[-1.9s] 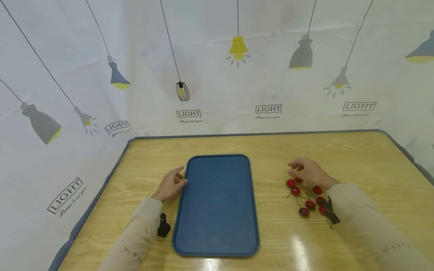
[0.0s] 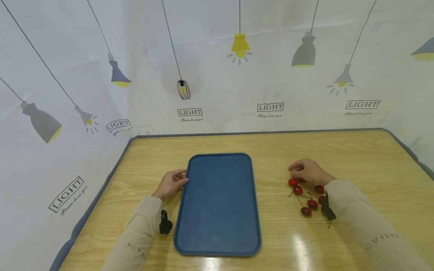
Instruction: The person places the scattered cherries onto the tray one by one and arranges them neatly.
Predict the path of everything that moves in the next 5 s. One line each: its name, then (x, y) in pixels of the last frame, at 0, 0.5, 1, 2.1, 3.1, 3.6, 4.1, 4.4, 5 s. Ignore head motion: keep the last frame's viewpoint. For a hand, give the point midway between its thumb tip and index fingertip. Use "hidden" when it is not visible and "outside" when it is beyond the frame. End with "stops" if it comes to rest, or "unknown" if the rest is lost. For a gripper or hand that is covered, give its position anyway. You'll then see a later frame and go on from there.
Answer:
red cherry: (301, 180) (304, 178) (299, 176) (260, 173) (219, 179) (207, 181) stops
right hand: (287, 169) (291, 167) (289, 165) (256, 162) (216, 166) (208, 169) (205, 170) stops

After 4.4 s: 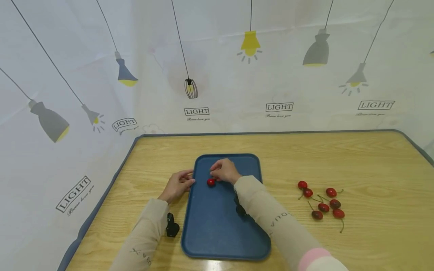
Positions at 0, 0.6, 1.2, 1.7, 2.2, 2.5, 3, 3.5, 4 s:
right hand: (212, 171) (211, 172) (212, 172) (217, 166) (236, 162) (256, 163) (286, 170) (295, 174) (296, 179)

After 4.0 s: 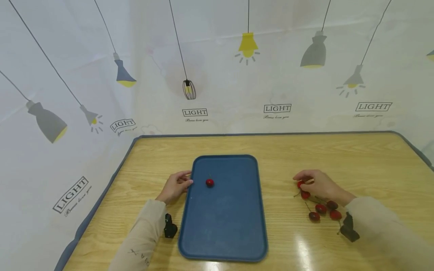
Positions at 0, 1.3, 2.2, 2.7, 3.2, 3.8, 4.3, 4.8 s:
red cherry: (300, 184) (302, 186) (298, 185) (297, 185) (297, 194) (289, 193) (280, 188) (260, 185)
right hand: (294, 180) (289, 188) (284, 189) (284, 188) (283, 185) (281, 180) (274, 176) (255, 173)

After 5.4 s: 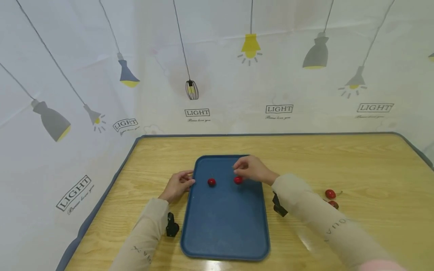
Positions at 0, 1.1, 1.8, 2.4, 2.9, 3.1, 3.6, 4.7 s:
red cherry: (238, 180) (224, 182) stops
right hand: (235, 169) (222, 172) (222, 174) (224, 172) (234, 169) (246, 173) (292, 172) (336, 187)

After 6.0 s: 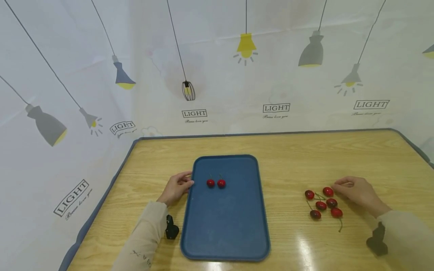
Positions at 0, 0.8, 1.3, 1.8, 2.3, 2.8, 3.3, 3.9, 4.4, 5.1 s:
red cherry: (328, 192) (331, 194) (331, 193) (326, 191) (316, 187) (291, 182) (265, 182) (243, 183) (236, 181) (234, 183)
right hand: (328, 183) (323, 181) (323, 179) (319, 176) (309, 172) (285, 168) (260, 169) (239, 170) (233, 170) (233, 172)

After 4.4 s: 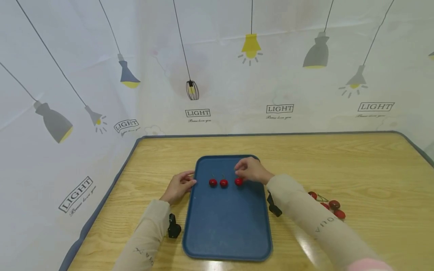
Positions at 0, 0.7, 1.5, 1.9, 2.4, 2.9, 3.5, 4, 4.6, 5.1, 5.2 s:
right hand: (235, 170) (235, 172) (235, 173) (236, 173) (244, 168) (271, 175) (312, 185) (316, 191) stops

